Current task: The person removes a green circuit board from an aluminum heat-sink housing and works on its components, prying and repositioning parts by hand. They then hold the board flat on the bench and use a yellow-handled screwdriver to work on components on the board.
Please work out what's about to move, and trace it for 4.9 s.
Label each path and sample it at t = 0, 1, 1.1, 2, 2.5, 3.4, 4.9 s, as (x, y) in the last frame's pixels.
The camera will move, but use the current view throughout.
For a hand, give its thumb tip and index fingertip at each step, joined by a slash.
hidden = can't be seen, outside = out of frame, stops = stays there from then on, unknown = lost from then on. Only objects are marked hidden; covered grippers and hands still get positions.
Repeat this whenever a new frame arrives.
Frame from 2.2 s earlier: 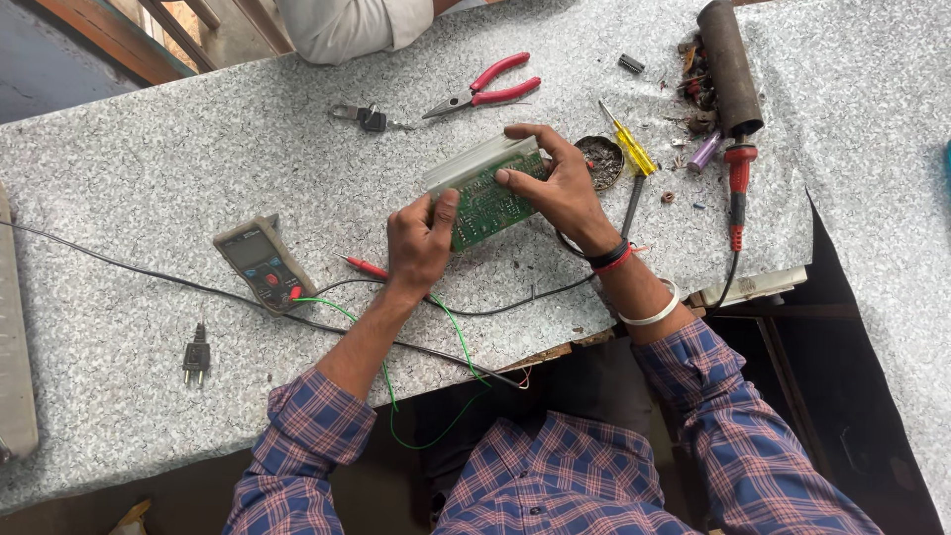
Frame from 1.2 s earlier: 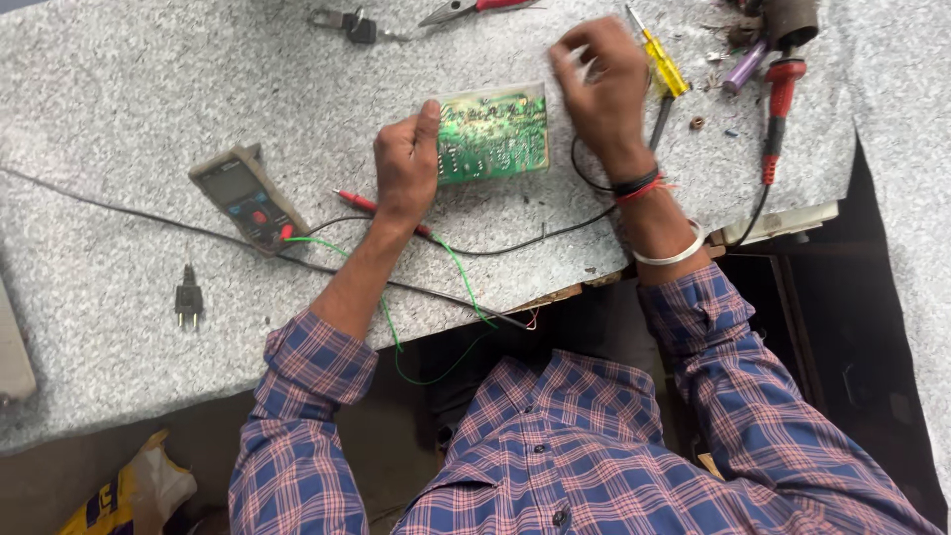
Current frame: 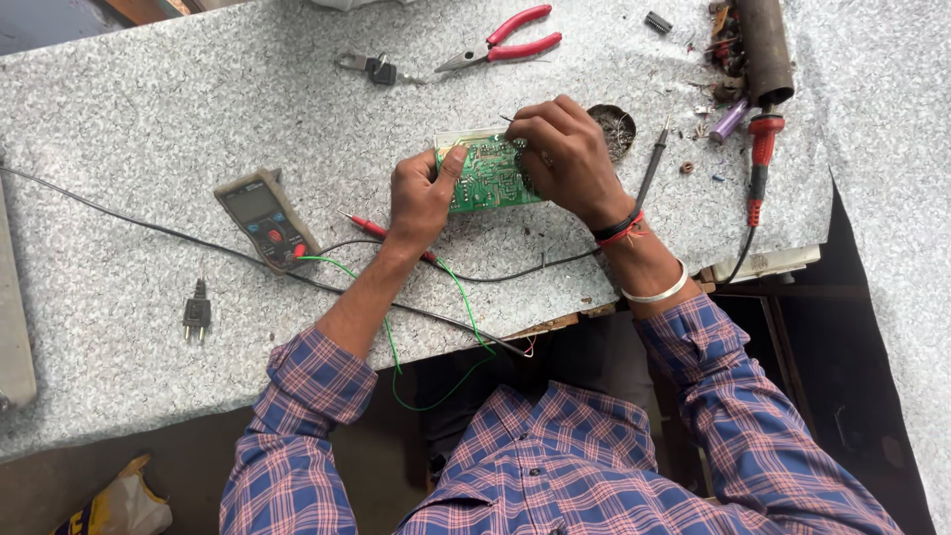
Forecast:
green circuit board with heat sink: (487, 172) (493, 160) (487, 152) (479, 143) (487, 142) (486, 144) (478, 138)
yellow-handled screwdriver: (532, 134) (552, 119) (553, 119) hidden hidden hidden hidden
left hand: (463, 147)/(466, 175) (447, 128)/(460, 139) (435, 124)/(454, 138) (424, 119)/(438, 132) (437, 115)/(446, 125) (516, 184)/(475, 112) (527, 187)/(474, 95)
right hand: (530, 144)/(518, 135) (523, 119)/(526, 99) (523, 118)/(527, 97) (495, 181)/(512, 84) (506, 188)/(525, 82) (506, 189)/(517, 90) (522, 101)/(508, 85)

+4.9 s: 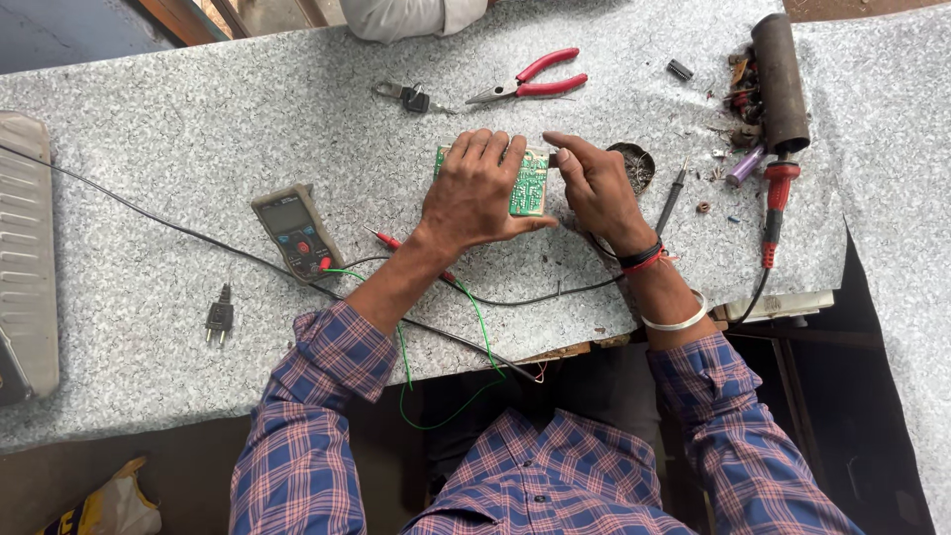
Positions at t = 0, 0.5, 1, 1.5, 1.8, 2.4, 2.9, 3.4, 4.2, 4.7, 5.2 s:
green circuit board with heat sink: (513, 181) (519, 170) (519, 176) (490, 149) (480, 146) (484, 147) (484, 146) (485, 146) (479, 151) (482, 157) (477, 149)
yellow-handled screwdriver: hidden hidden hidden (567, 159) (544, 155) hidden hidden hidden hidden hidden hidden
left hand: (558, 231)/(512, 140) (562, 215)/(516, 129) (559, 221)/(515, 135) (534, 184)/(483, 102) (520, 180)/(476, 95) (527, 179)/(490, 96) (527, 178)/(486, 93) (530, 179)/(488, 92) (527, 189)/(482, 101) (524, 194)/(479, 110) (522, 171)/(462, 90)
right hand: (559, 150)/(545, 133) (560, 148)/(549, 135) (570, 142)/(564, 135) (549, 148)/(542, 142) (522, 145)/(517, 141) (522, 152)/(514, 151) (525, 146)/(515, 144) (528, 149)/(516, 147) (525, 155)/(518, 151) (515, 167)/(516, 149) (531, 151)/(519, 133)

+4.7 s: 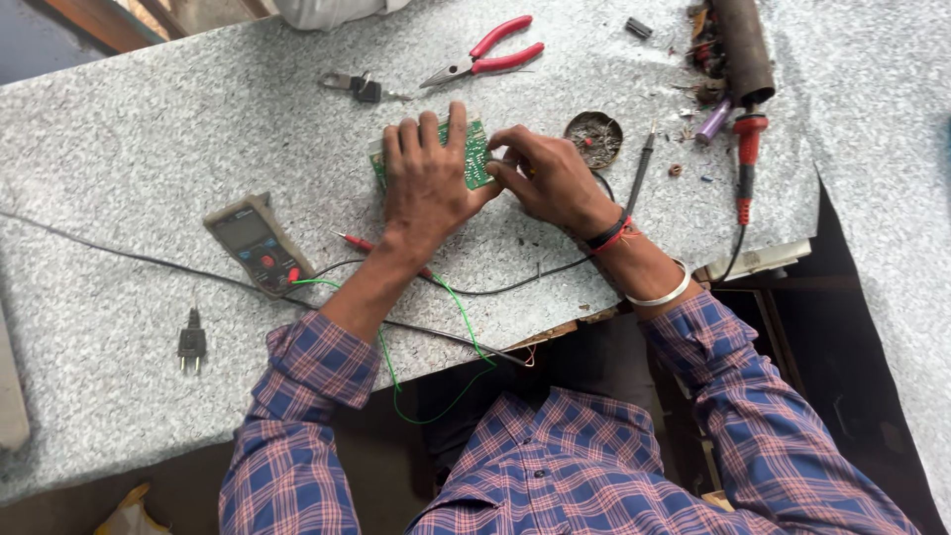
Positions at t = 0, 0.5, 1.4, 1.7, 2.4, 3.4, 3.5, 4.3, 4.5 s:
green circuit board with heat sink: (461, 155) (454, 146) (474, 187) (476, 185) (464, 177) (468, 179) (467, 181) (474, 195) (475, 198)
yellow-handled screwdriver: hidden hidden (543, 141) (541, 133) (520, 133) hidden hidden hidden hidden
left hand: (509, 187)/(452, 104) (504, 163)/(431, 84) (503, 156)/(465, 119) (493, 130)/(488, 101) (471, 111)/(469, 109) (495, 134)/(475, 110) (494, 135)/(476, 113) (498, 152)/(484, 126) (500, 153)/(486, 127)
right hand: (498, 163)/(497, 143) (513, 144)/(497, 126) (510, 135)/(500, 116) (507, 126)/(495, 105) (500, 125)/(492, 117) (501, 116)/(496, 115) (502, 120)/(496, 119) (504, 136)/(500, 132) (505, 136)/(503, 133)

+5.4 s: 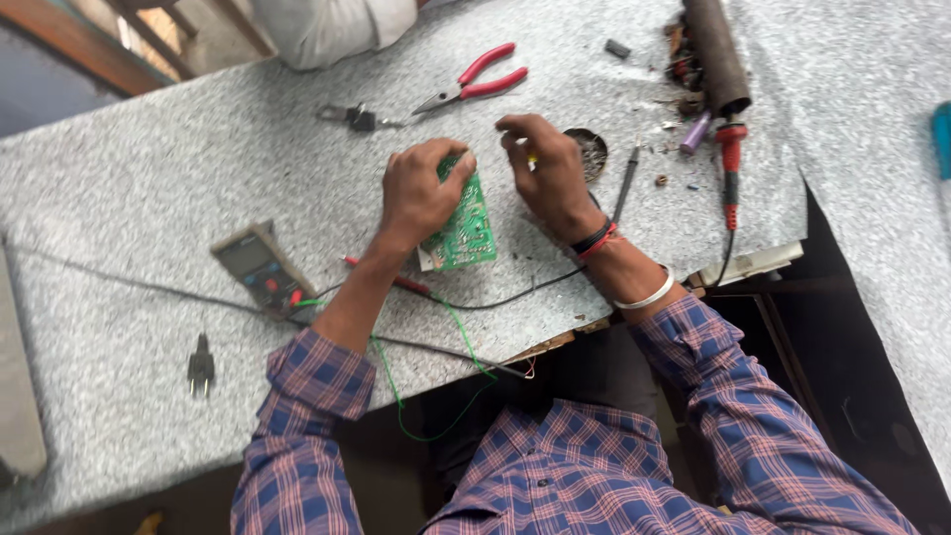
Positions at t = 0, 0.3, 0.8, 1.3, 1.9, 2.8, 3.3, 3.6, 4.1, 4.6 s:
yellow-handled screwdriver: (530, 155) (537, 162) hidden hidden hidden (543, 166) (572, 147) (538, 159) (531, 146) (524, 141)
left hand: (472, 161)/(465, 151) (459, 169)/(457, 165) (468, 154)/(465, 153) (491, 154)/(479, 154) (467, 162)/(461, 164) (470, 154)/(466, 156) (464, 163)/(461, 166) (465, 160)/(462, 163) (462, 156)/(461, 156) (457, 160)/(462, 145)
right hand: (505, 147)/(497, 133) (509, 149)/(506, 130) (484, 167)/(482, 157) (500, 167)/(499, 156) (504, 148)/(499, 132) (507, 135)/(496, 155) (545, 109)/(508, 134) (491, 154)/(483, 153) (484, 152)/(481, 144) (479, 151)/(478, 144)

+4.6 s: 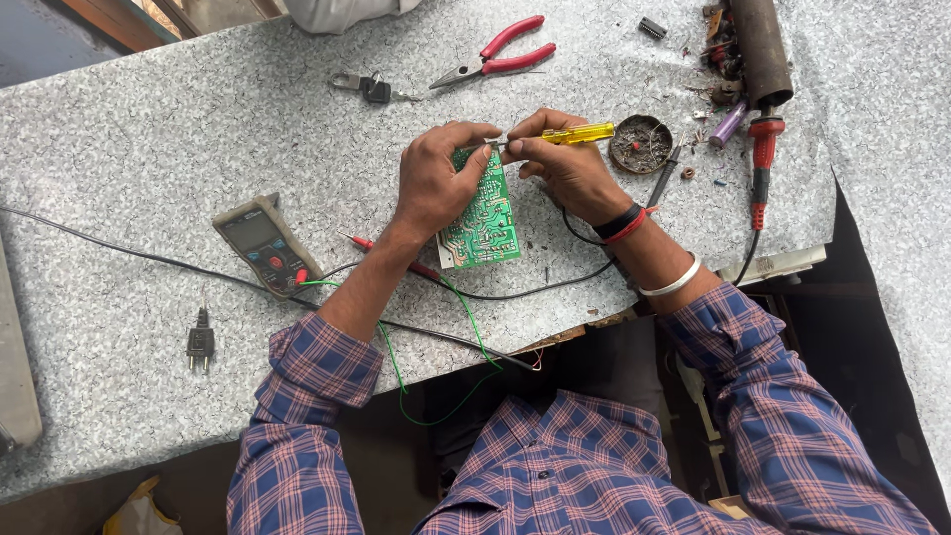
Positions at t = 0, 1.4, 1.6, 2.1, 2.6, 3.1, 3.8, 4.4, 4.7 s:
green circuit board with heat sink: (478, 213) (520, 182) (516, 191) (519, 207) (516, 191) (515, 192) (504, 194) stops
yellow-handled screwdriver: (563, 135) (610, 89) (606, 101) (613, 120) (605, 102) (606, 98) (598, 103) stops
left hand: (487, 151)/(494, 135) (534, 116)/(516, 115) (531, 124)/(513, 123) (536, 140)/(516, 139) (532, 122)/(512, 126) (532, 122)/(513, 125) (527, 128)/(503, 132) (523, 121)/(501, 132) (519, 113)/(500, 130)
right hand: (512, 143)/(511, 135) (559, 114)/(553, 109) (558, 122)/(551, 117) (562, 137)/(548, 126) (555, 115)/(542, 111) (557, 109)/(546, 108) (550, 115)/(538, 115) stops

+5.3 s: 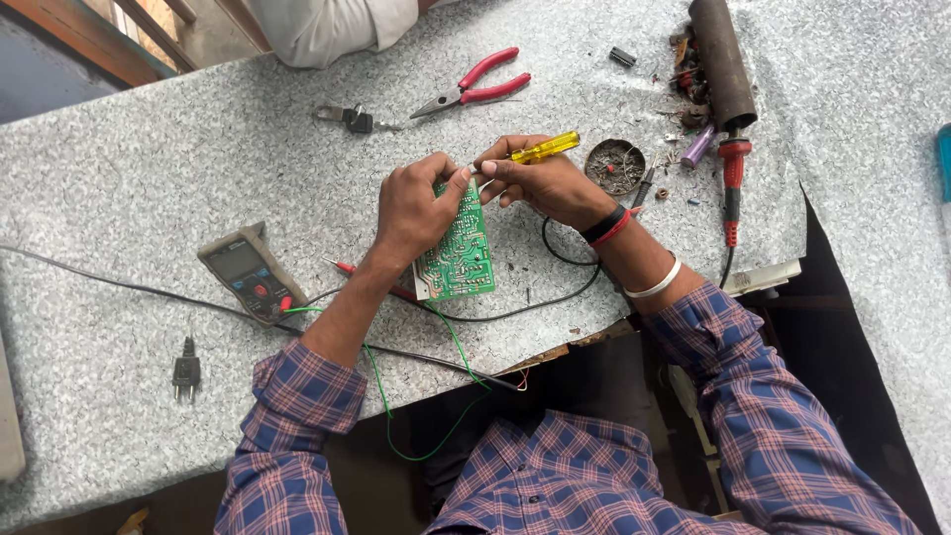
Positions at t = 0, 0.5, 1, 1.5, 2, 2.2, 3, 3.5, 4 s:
green circuit board with heat sink: (455, 244) (466, 243) (469, 239) (455, 244) (434, 212) (432, 203) (451, 212) (458, 222) (460, 225)
yellow-handled screwdriver: (535, 152) (527, 152) (537, 145) (546, 141) (525, 129) (523, 128) (539, 134) (547, 141) (519, 164)
left hand: (468, 172)/(453, 185) (467, 163)/(456, 175) (469, 164)/(459, 175) (454, 171)/(462, 177) (413, 122)/(446, 143) (403, 115)/(441, 138) (415, 121)/(451, 146) (423, 131)/(459, 156) (429, 131)/(462, 155)
right hand: (490, 164)/(481, 166) (478, 171)/(491, 170) (508, 138)/(503, 145) (511, 122)/(501, 127) (495, 134)/(492, 138) (491, 132)/(487, 135) (505, 136)/(503, 138) (510, 141)/(507, 142) (474, 166)/(468, 154)

